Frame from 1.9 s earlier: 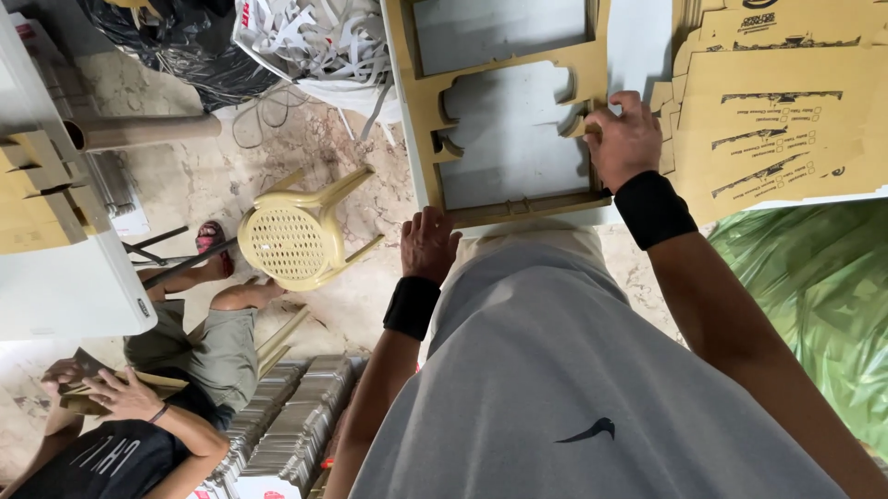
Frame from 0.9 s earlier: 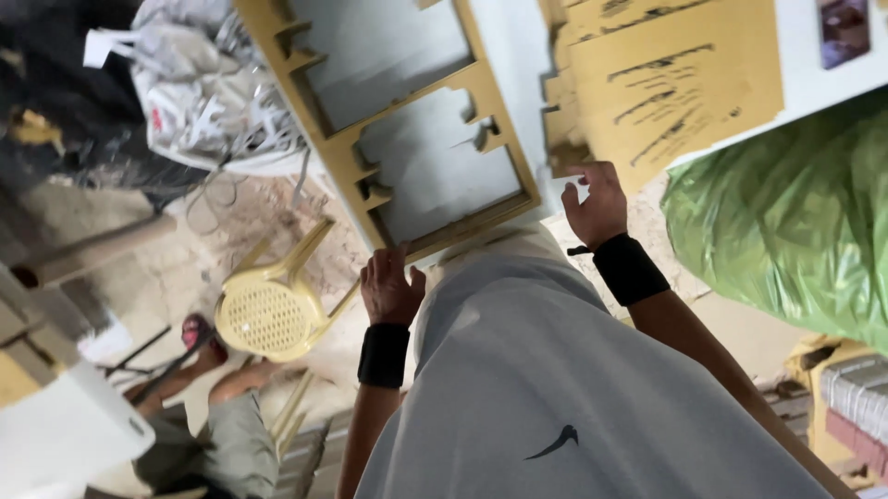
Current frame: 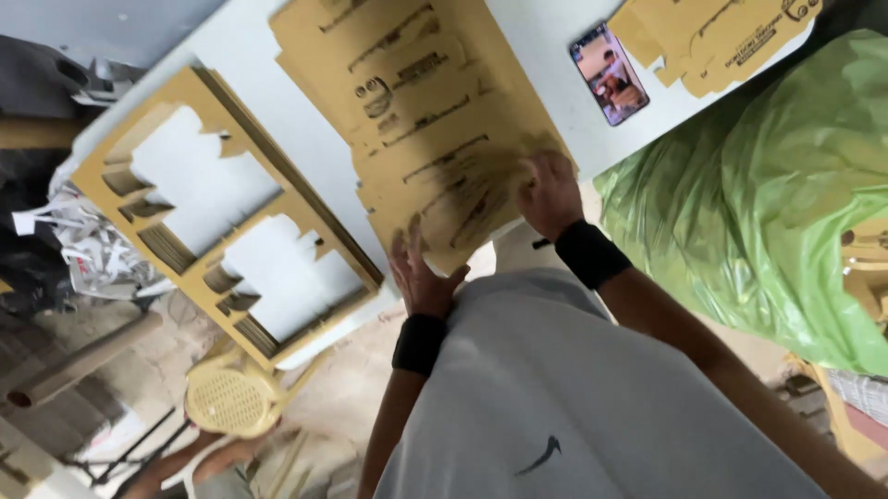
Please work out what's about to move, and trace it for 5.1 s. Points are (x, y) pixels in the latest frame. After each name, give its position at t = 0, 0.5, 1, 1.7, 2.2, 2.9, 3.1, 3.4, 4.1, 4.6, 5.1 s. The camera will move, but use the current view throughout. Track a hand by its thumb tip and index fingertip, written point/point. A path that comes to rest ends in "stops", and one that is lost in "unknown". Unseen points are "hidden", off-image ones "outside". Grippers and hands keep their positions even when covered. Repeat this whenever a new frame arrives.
bunch of die-cut printed box blanks: (441, 173) (442, 162) (440, 169) (466, 182) (473, 199) (486, 192) (485, 186) (482, 184) (494, 183) (485, 174) (499, 194)
left hand: (467, 270)/(414, 221) (453, 253)/(417, 211) (428, 223)/(366, 222) (447, 218)/(421, 224) (458, 249)/(437, 248) (452, 255)/(451, 248) (466, 251)/(453, 236) (467, 240)/(452, 236) (483, 248)/(462, 250) (446, 220)/(394, 215) (456, 221)/(397, 213)
right hand: (529, 180)/(522, 160) (489, 156)/(479, 135) (497, 176)/(496, 157) (502, 174)/(497, 140) (436, 137)/(437, 96) (459, 144)/(448, 126) (503, 112)/(498, 99) (613, 111)/(631, 94) (544, 163)/(551, 140) (540, 144)/(550, 113) (534, 152)/(592, 151)

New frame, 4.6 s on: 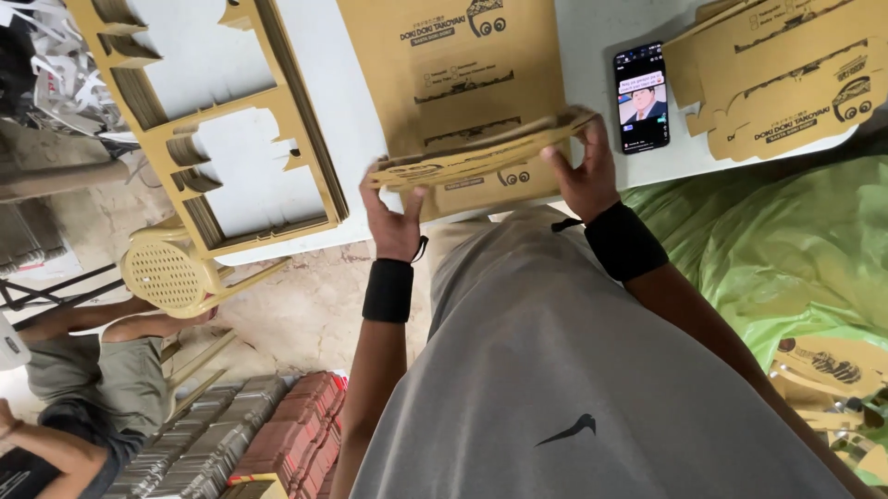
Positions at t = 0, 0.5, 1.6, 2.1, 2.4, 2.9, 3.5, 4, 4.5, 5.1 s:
bunch of die-cut printed box blanks: (479, 155) (487, 180) (478, 167) (499, 204) (495, 227) (737, 128) (796, 77) (776, 79) stops
left hand: (425, 185)/(376, 160) (436, 191)/(380, 159) (443, 219)/(434, 212) (422, 235)/(442, 227) (438, 218)/(449, 215) (445, 149)/(426, 101) (416, 224)/(409, 205) (416, 220)/(399, 204) (431, 225)/(405, 201) (429, 215)/(415, 208)
right hand: (542, 147)/(562, 120) (535, 153)/(581, 172) (543, 184)/(558, 163) (549, 218)/(548, 168) (552, 243)/(545, 224) (717, 216)/(747, 183) (817, 111)/(820, 117) (747, 157)/(747, 145) (557, 182)/(577, 148) (570, 152)/(593, 141)

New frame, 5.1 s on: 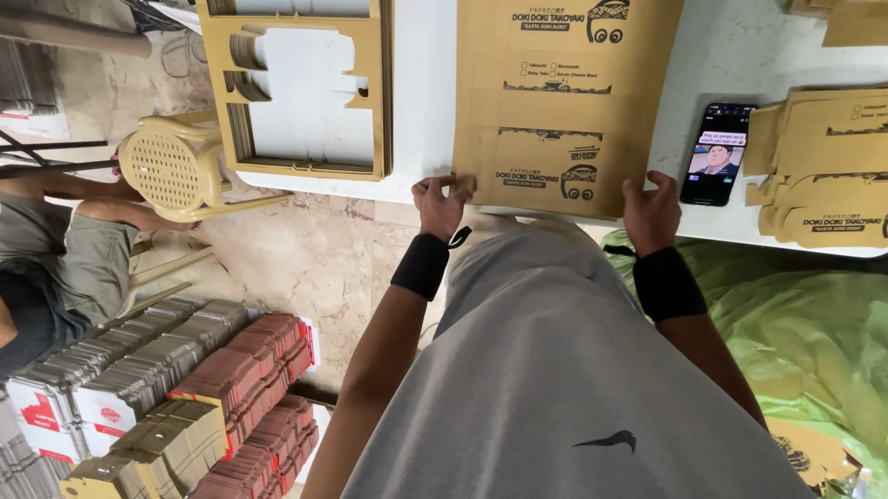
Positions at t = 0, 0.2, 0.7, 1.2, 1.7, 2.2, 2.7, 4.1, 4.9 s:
stack of large printed cardboard sheets: (566, 42) (564, 45) (555, 74) (547, 127) (541, 131) (542, 43) outside (551, 78) (544, 82)
left hand: (468, 196)/(454, 185) (463, 174)/(453, 176) (473, 195)/(469, 188) (440, 228)/(451, 227) (471, 184)/(457, 158) (466, 45)/(444, 62) (475, 44)/(439, 60) (474, 225)/(445, 176) (461, 231)/(441, 181)
right hand: (628, 179)/(651, 175) (629, 162)/(641, 174) (613, 202)/(623, 206) (621, 213)/(623, 186) (623, 166)/(644, 183) (627, 34)/(644, 53) (621, 3)/(643, 26) (602, 212)/(640, 174) (676, 181)/(761, 158)

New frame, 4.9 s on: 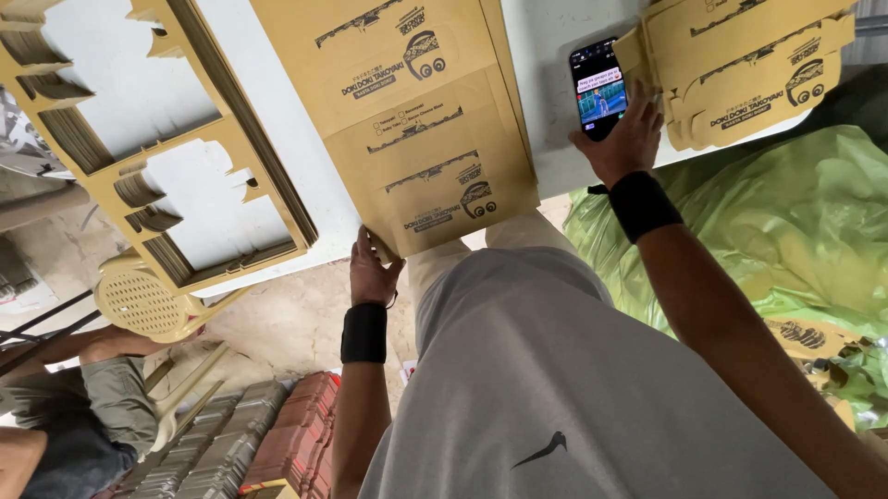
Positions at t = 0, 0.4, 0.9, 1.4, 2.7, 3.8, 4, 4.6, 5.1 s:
stack of large printed cardboard sheets: (409, 97) (410, 100) (410, 99) (412, 100) (416, 106) (417, 111) stops
black smartphone: (599, 89) (572, 104) (582, 75) stops
left hand: (402, 261)/(363, 224) (402, 257)/(364, 223) (402, 255)/(365, 222) (404, 260)/(365, 225) (407, 233)/(395, 235) (404, 240)/(398, 239) (407, 240)/(397, 244) (408, 242)/(396, 245) (412, 226)/(388, 235)
right hand: (573, 135)/(640, 82) (562, 147)/(606, 97) (562, 119)/(609, 76) (613, 151)/(623, 131) (488, 181)/(486, 178) (392, 235)/(417, 235) (397, 229)/(417, 235) stops

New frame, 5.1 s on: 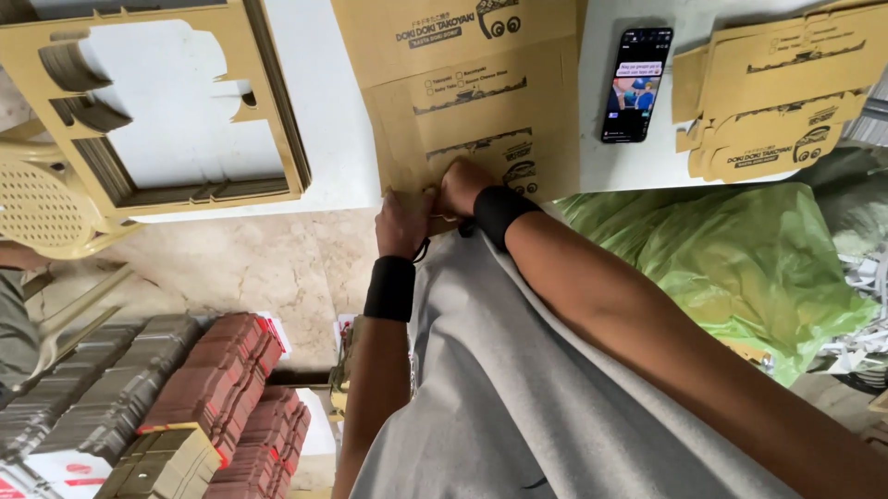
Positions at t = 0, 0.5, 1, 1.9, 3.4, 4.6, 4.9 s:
stack of large printed cardboard sheets: (469, 67) (470, 60) (460, 53) (465, 62) (472, 59) (440, 40) (439, 36)
left hand: (433, 190)/(397, 192) (440, 185)/(415, 193) (433, 201)/(409, 202) (440, 194)/(410, 203) (412, 166)/(398, 167) (371, 105)/(354, 114) (372, 102)/(352, 112)
right hand: (430, 197)/(447, 210) (427, 197)/(446, 208) (428, 197)/(448, 202) (643, 132)/(650, 92) (423, 152)/(432, 167) (355, 105)/(377, 128) (352, 99)/(379, 126)

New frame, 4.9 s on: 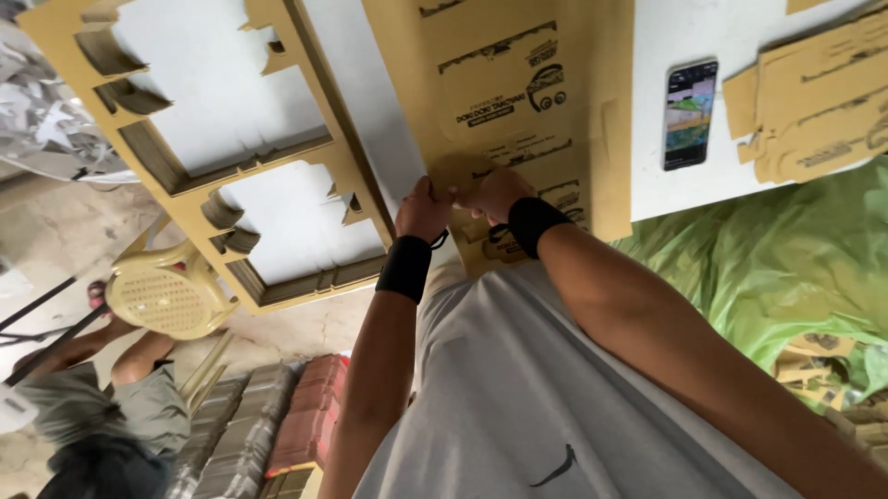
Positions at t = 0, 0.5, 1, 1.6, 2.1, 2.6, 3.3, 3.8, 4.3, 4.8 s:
left hand: (457, 189)/(438, 197) (451, 173)/(433, 182) (466, 191)/(449, 200) (466, 217)/(451, 221) (472, 215)/(452, 223) (474, 221)/(452, 225) (482, 224)/(466, 221) (478, 220)/(454, 223) (481, 222)/(462, 218) (466, 206)/(446, 208)
right hand: (448, 198)/(474, 216) (447, 178)/(476, 206) (453, 175)/(474, 197) (470, 195)/(493, 212) (475, 231)/(507, 245) (474, 228)/(511, 243) (507, 223)/(520, 234) (498, 216)/(504, 235) (474, 197)/(501, 232) (490, 226)/(502, 238)

